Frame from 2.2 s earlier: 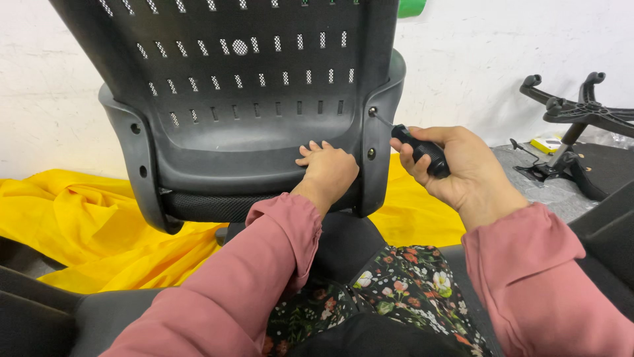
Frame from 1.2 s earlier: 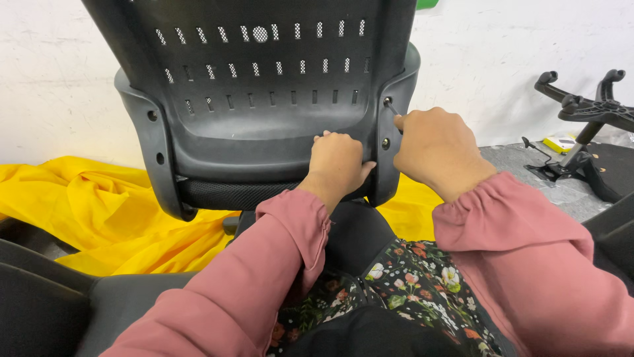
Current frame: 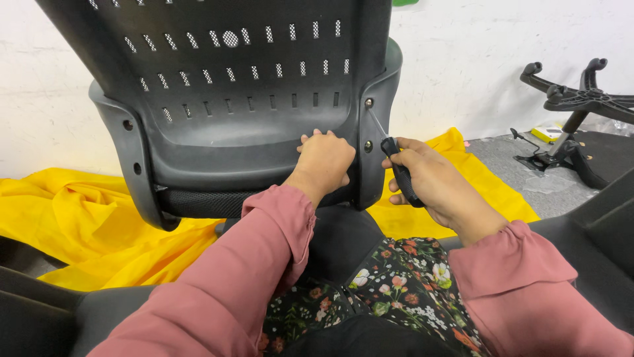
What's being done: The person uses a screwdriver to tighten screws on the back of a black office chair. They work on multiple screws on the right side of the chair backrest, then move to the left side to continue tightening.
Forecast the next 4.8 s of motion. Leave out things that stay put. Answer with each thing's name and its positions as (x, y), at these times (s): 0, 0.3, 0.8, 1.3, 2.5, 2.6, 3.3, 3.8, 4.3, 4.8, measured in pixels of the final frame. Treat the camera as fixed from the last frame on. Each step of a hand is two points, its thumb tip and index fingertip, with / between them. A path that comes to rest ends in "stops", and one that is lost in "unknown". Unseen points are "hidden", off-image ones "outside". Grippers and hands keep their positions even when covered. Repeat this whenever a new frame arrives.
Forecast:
black-handled screwdriver: (394, 159) (394, 156) (391, 152) (394, 149) (390, 129) (386, 127) (385, 117) (395, 136) (401, 132) (396, 126)
right hand: (397, 158)/(390, 145) (396, 153)/(387, 144) (391, 147)/(380, 142) (399, 138)/(387, 139) (391, 129)/(384, 121) (388, 131)/(385, 118) (402, 146)/(388, 112) (394, 140)/(386, 124) (400, 112)/(392, 125) (401, 142)/(397, 116)

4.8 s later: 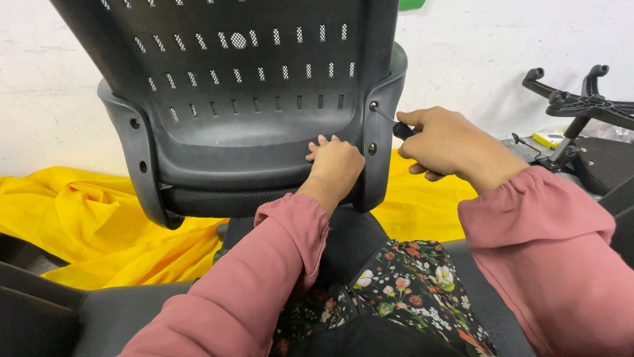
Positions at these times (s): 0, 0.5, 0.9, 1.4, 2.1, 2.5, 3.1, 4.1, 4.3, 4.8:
black-handled screwdriver: (402, 130) (414, 137) (386, 121) (413, 141) (396, 138) (412, 143) (417, 139) (412, 143) (411, 145) (401, 139)
right hand: (408, 146)/(403, 119) (424, 124)/(415, 131) (396, 162)/(391, 131) (425, 127)/(415, 132) (390, 143)/(397, 133) (425, 131)/(408, 132) (437, 133)/(412, 137) (416, 155)/(410, 138) (410, 146)/(398, 146) (402, 148)/(416, 123)

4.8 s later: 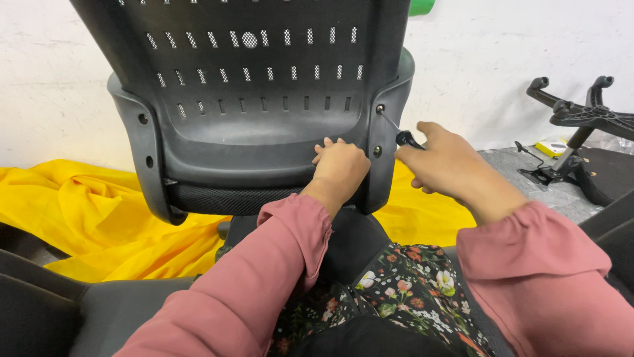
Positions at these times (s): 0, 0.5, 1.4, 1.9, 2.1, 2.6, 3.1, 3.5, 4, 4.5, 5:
left hand: (339, 167)/(339, 161) (338, 168)/(337, 158) (394, 127)/(385, 153) (399, 112)/(396, 135) (398, 109)/(394, 133) (405, 121)/(401, 134) (400, 112)/(401, 134) (396, 123)/(394, 133) (375, 142)/(359, 117) (350, 176)/(342, 141) (347, 160)/(344, 141)
right hand: (407, 149)/(422, 125) (425, 128)/(409, 131) (403, 162)/(397, 129) (417, 131)/(409, 141) (426, 134)/(407, 144) (410, 163)/(415, 138) (432, 140)/(416, 149) (403, 156)/(414, 140) (427, 145)/(418, 152) (423, 147)/(405, 153) (411, 154)/(406, 140)

